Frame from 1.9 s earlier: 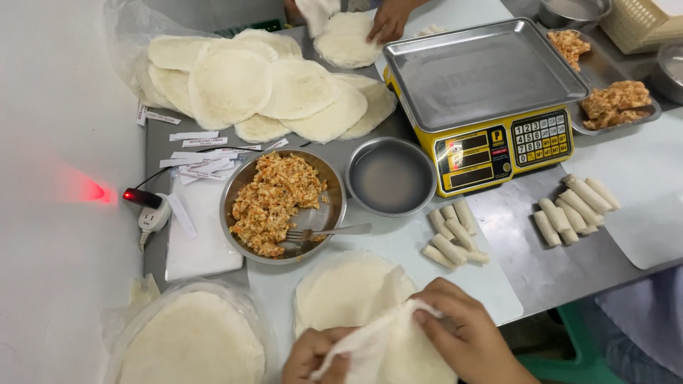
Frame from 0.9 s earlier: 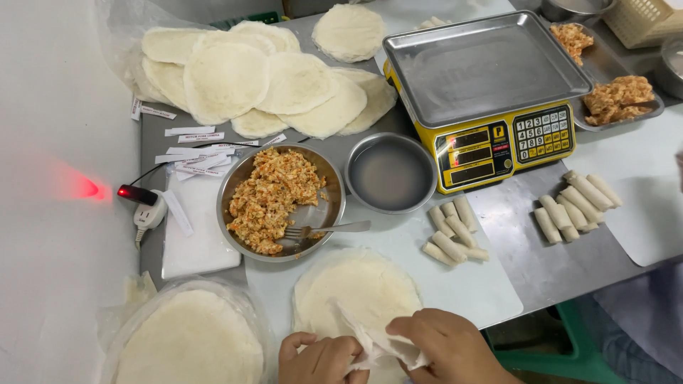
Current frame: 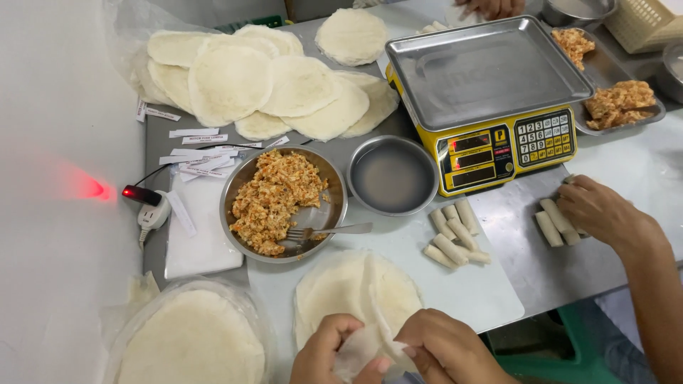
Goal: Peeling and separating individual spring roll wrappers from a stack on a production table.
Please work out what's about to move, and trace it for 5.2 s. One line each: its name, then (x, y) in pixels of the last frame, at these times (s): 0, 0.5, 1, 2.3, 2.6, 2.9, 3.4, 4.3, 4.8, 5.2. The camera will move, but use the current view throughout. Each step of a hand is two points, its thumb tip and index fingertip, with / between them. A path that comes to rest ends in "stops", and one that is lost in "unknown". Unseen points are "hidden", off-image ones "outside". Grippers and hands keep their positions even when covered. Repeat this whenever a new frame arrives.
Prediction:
thin bunch of round spring roll wrappers: (376, 325) (429, 340) (395, 320) (424, 322) (471, 310) (531, 291) (502, 305) (404, 339) (394, 351) (397, 335)
single thin round spring roll wrapper: (357, 350) (376, 362) (376, 339) (361, 344) (345, 346) (351, 332) (364, 318) (357, 317) stops
left hand: (387, 359)/(360, 336) (341, 347)/(333, 358) (408, 355)/(371, 323) (349, 334)/(326, 364) (299, 333)/(296, 349) (303, 332)/(300, 344) (333, 296)/(322, 285) (408, 379)/(410, 382) (391, 367)/outside (370, 369)/outside
right hand: (408, 342)/(400, 343) (475, 310)/(472, 318) (446, 364)/(426, 354) (449, 319)/(454, 321) (516, 310)/(511, 289) (563, 303)/(574, 260) (547, 317)/(529, 295) (419, 366)/(419, 352) (418, 351)/(437, 370) (420, 345)/(409, 316)

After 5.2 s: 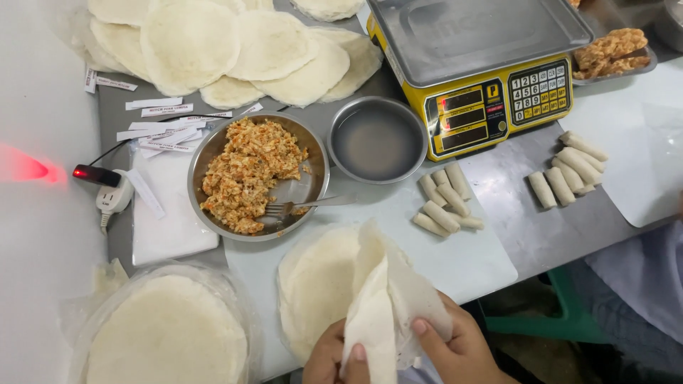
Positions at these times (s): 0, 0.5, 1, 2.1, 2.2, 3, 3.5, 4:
thin bunch of round spring roll wrappers: (388, 309) (377, 332) (376, 326) (383, 321) (383, 319) (382, 337) (381, 347) (381, 344)
left hand: (361, 347)/(358, 366) (366, 342)/(373, 346) (373, 338)/(365, 351) (376, 340)/(368, 364) (380, 338)/(368, 363) (378, 351)/(388, 354) (376, 365)/(377, 360) (382, 355)/(387, 369)
right hand: (414, 318)/(401, 289) (404, 327)/(404, 323) (408, 361)/(409, 350) (405, 357)/(383, 341) (406, 357)/(388, 349) (399, 373)/(394, 371) (400, 376)/(404, 381) (395, 376)/(408, 383)

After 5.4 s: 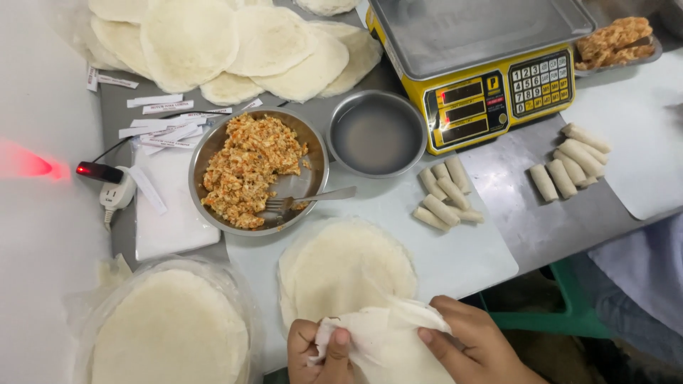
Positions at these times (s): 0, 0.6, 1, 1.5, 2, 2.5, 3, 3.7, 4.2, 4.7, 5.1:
thin bunch of round spring roll wrappers: (390, 341) (401, 348) (407, 346) (388, 348) (398, 340) (401, 337) (404, 338) (399, 346) (395, 355) (388, 346) (392, 344)
left hand: (345, 323)/(323, 356) (355, 348)/(362, 354) (366, 362)/(385, 340) (361, 349)/(361, 354) (395, 365)/(375, 367) (380, 343)/(365, 372) unknown
right hand: (421, 327)/(422, 339) (446, 340)/(438, 349) (431, 332)/(416, 312) (414, 347)/(402, 343) (423, 357)/(412, 331) (408, 355)/(422, 358) (406, 360)/(402, 355) (405, 371)/(420, 369) (406, 372)/(413, 375) (402, 370)/(393, 356) (411, 374)/(391, 356)

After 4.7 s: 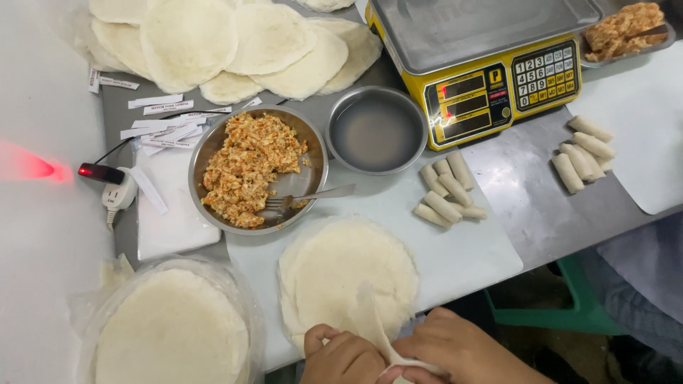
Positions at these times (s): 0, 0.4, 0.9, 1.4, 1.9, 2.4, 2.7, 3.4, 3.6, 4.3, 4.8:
thin bunch of round spring roll wrappers: (386, 347) (390, 345) (383, 348) (386, 350) (380, 348) (386, 336) (395, 337) (393, 355) (402, 344) (392, 339) (405, 342)
single thin round spring roll wrapper: hidden hidden hidden hidden hidden (376, 357) (367, 347) (366, 360) (357, 350) (361, 343) (363, 337)
left hand: (391, 348)/outside (339, 361)/(342, 382) (368, 364)/(373, 379) (391, 365)/(363, 383) (387, 372)/(364, 355) (383, 351)/(377, 364) (373, 352)/(360, 357) (379, 353)/(360, 369) (342, 341)/(338, 364) (404, 377)/(367, 328) (368, 344)/(360, 350)
right hand: (400, 371)/(392, 356) (410, 375)/(390, 357) (410, 381)/(384, 355) (399, 363)/(383, 354) outside/(398, 371) (401, 360)/(396, 336) (413, 347)/(403, 339) (410, 369)/(406, 360) (429, 338)/(422, 337) (406, 359)/(398, 345) (401, 362)/(396, 323)

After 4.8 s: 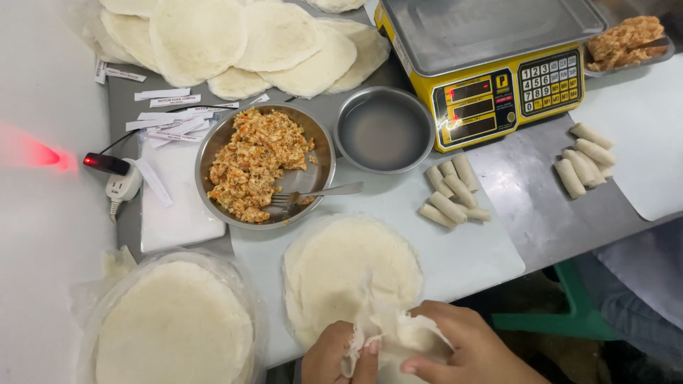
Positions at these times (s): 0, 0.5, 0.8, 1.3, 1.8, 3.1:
thin bunch of round spring roll wrappers: (408, 341) (422, 342) (433, 343) (444, 352) (528, 322) (372, 305)
single thin round spring roll wrapper: (365, 336) (366, 338) (362, 333) (317, 357) hidden (343, 280)
left hand: (371, 342)/(362, 348) (374, 367)/(361, 330) (342, 344)/(329, 336) (271, 346)/(275, 352) unknown
right hand: (404, 360)/(399, 322) (417, 335)/(433, 348) (435, 331)/(444, 341) (484, 341)/(471, 320) (564, 299)/(563, 295) (431, 289)/(435, 257)

